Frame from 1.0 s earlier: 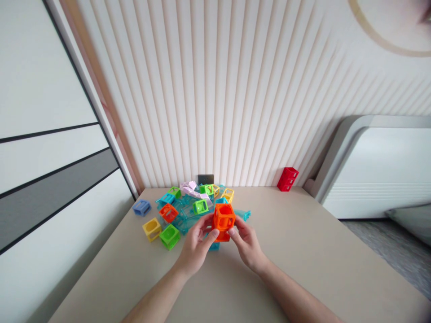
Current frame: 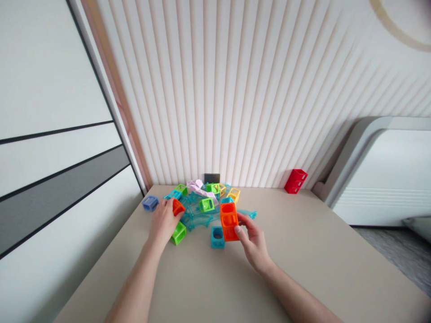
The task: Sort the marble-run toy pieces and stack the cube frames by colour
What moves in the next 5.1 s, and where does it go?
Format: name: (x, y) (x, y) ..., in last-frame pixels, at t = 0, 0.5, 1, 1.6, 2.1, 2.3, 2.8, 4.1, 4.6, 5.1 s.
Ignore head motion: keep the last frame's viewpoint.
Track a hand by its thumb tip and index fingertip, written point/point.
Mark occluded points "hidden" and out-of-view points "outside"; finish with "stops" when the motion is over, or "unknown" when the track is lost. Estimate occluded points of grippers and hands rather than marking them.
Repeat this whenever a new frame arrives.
orange two-cube stack: (230, 222) (228, 223) (226, 223) (232, 218) (240, 210) (239, 211) (233, 215) (230, 216) (229, 213) (232, 206)
orange cube frame: (178, 208) (181, 207) (182, 202) (193, 206) (222, 232) (225, 236) (222, 238) (214, 237) (216, 236) (228, 230)
left hand: (180, 210)/(175, 201) (181, 209)/(183, 199) (180, 207)/(183, 195) (186, 208)/(192, 194) (215, 230)/(222, 213) (217, 232)/(222, 212) (218, 229)/(224, 217) (214, 228)/(221, 218) (214, 225)/(218, 212) (221, 223)/(220, 207)
right hand: (236, 225)/(232, 216) (234, 226)/(231, 216) (233, 226)/(231, 216) (239, 217)/(233, 212) (248, 212)/(241, 210) (246, 213)/(241, 210) (241, 217)/(235, 214) (234, 222)/(233, 223) (225, 234)/(219, 222) (235, 223)/(233, 210)

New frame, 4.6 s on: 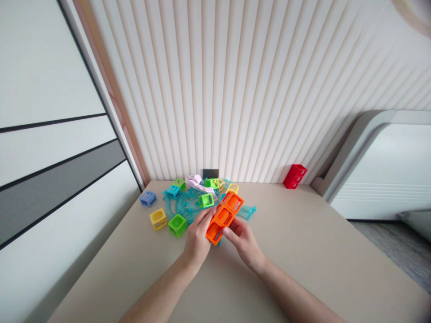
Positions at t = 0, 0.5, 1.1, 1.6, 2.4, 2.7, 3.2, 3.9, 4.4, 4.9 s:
orange two-cube stack: (228, 209) (233, 201) (226, 202) (230, 200) (227, 202) (224, 204) (228, 210) (232, 213) (231, 211) (222, 202)
orange cube frame: (215, 232) (227, 226) (225, 229) (228, 225) (229, 230) (227, 230) (228, 238) (226, 243) (224, 240) (228, 227)
left hand: (213, 221)/(217, 208) (220, 219)/(219, 202) (220, 216)/(219, 208) (218, 214)/(221, 209) (218, 217)/(219, 215) (219, 217)/(218, 202) (224, 222)/(223, 205) (222, 219)/(231, 212) (221, 220)/(223, 206) (223, 221)/(215, 201)
right hand: (224, 230)/(218, 218) (234, 219)/(232, 206) (232, 222)/(229, 204) (238, 215)/(230, 207) (238, 218)/(227, 216) (233, 221)/(230, 213) (242, 213)/(234, 205) (241, 213)/(237, 219) (239, 215)/(231, 212) (229, 226)/(229, 210)

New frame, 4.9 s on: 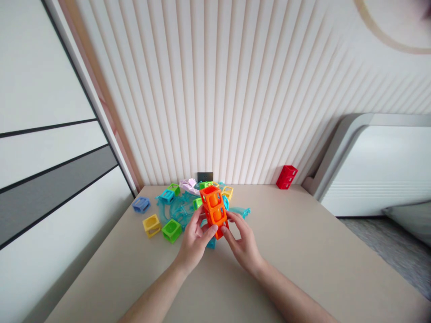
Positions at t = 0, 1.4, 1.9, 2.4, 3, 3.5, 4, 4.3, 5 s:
orange two-cube stack: (213, 205) (301, 184) stops
orange cube frame: (220, 230) (294, 195) stops
teal cube frame: (225, 203) (225, 203) (225, 203) (225, 203) (225, 203) (225, 203) (224, 205) (228, 201) (235, 198)
left hand: (215, 224)/(208, 204) (213, 230)/(219, 226) (214, 230)/(221, 229) (212, 228)/(218, 225) (221, 245)/(219, 221) (217, 245)/(220, 227) (218, 244)/(219, 227) (217, 244)/(219, 227) (220, 242)/(219, 225)
right hand: (222, 229)/(222, 212) (291, 197)/(295, 194) (292, 197)/(295, 194) (291, 197)/(295, 194) (259, 200)/(258, 191) (226, 211)/(223, 198) (226, 212)/(227, 200) (227, 209)/(232, 199) (234, 204)/(240, 194)

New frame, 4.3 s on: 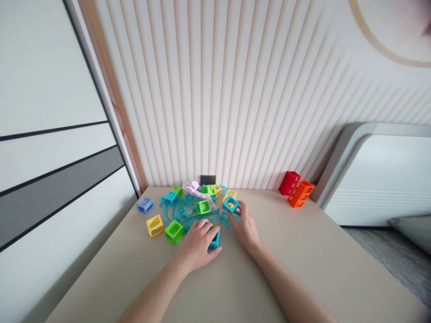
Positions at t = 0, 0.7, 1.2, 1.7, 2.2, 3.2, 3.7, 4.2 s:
teal cube frame: (214, 240) (218, 235) (205, 217) (211, 222) (210, 222) (208, 223) (211, 222) (213, 225)
teal cube frame: (231, 205) (238, 201) (229, 210) (224, 213) (225, 213) (219, 215) (227, 219) (230, 219)
left hand: (219, 247)/(221, 230) (222, 245)/(222, 228) (210, 221)/(202, 209) (217, 226)/(210, 214) (214, 221)/(213, 216) (203, 212)/(214, 219) (213, 219)/(209, 214) (214, 220)/(211, 215)
right hand: (229, 213)/(234, 203) (236, 208)/(242, 198) (234, 219)/(233, 206) (229, 223)/(223, 212) (228, 224)/(227, 208) (228, 226)/(225, 212) (234, 220)/(229, 209) (236, 218)/(232, 210)

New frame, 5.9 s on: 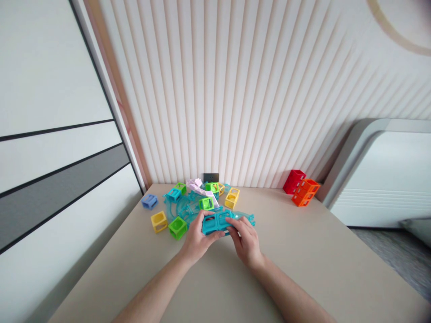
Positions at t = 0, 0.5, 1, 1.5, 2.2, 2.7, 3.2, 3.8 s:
teal cube frame: (210, 224) (212, 228) (216, 232) (214, 235) (224, 230) (225, 231) (224, 236) (223, 234)
teal cube frame: (224, 221) (225, 219) (220, 214) (214, 217) (227, 212) (218, 221) (214, 226) (213, 223)
teal cube frame: (174, 195) (174, 195) (174, 195) (174, 195) (174, 195) (178, 193) (181, 191) (180, 187)
green cube frame: (181, 188) (181, 188) (181, 188) (181, 188) (181, 188) (181, 188) (181, 188) (185, 181)
left hand: (223, 231)/(214, 217) (223, 232)/(220, 215) (212, 218)/(218, 216) (213, 220)/(212, 213) (209, 219)/(212, 205) (179, 196)/(177, 191) (180, 194)/(180, 186) (177, 184)/(177, 184)
right hand: (230, 227)/(224, 220) (230, 228)/(224, 218) (224, 225)/(226, 205) (218, 230)/(223, 206) (231, 224)/(231, 206) (223, 232)/(226, 212) (220, 238)/(222, 215) (220, 237)/(221, 215)

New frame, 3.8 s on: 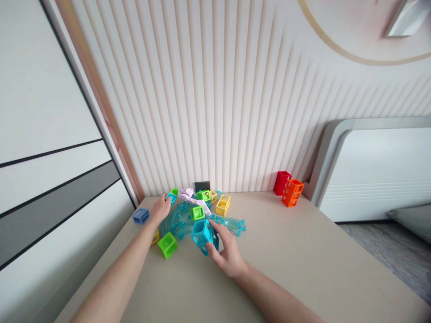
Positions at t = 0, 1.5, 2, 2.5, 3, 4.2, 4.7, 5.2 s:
teal cube frame: (211, 242) (216, 251) (217, 253) (214, 258) (215, 252) (221, 240) (188, 241) (189, 243)
teal cube frame: (201, 232) (207, 242) (205, 244) (202, 252) (203, 244) (212, 228) (183, 225) (185, 227)
teal cube frame: (171, 198) (191, 226) (192, 222) (194, 228) (187, 228) (202, 218) (177, 212) (179, 213)
green cube frame: (175, 192) (203, 219) (203, 219) (206, 224) (211, 222) (221, 216) (208, 225) (204, 235)
left hand: (168, 196)/(169, 196) (192, 229)/(187, 216) (191, 222)/(188, 214) (194, 225)/(193, 221) (182, 221)/(188, 216) (207, 233)/(205, 216) (176, 219)/(186, 219) (176, 219)/(186, 218)
right hand: (208, 246)/(209, 223) (221, 234)/(221, 213) (214, 230)/(209, 220) (209, 233)/(209, 223) (216, 228)/(215, 220) (223, 220)/(225, 215) (210, 236)/(209, 226) (208, 247)/(205, 230)

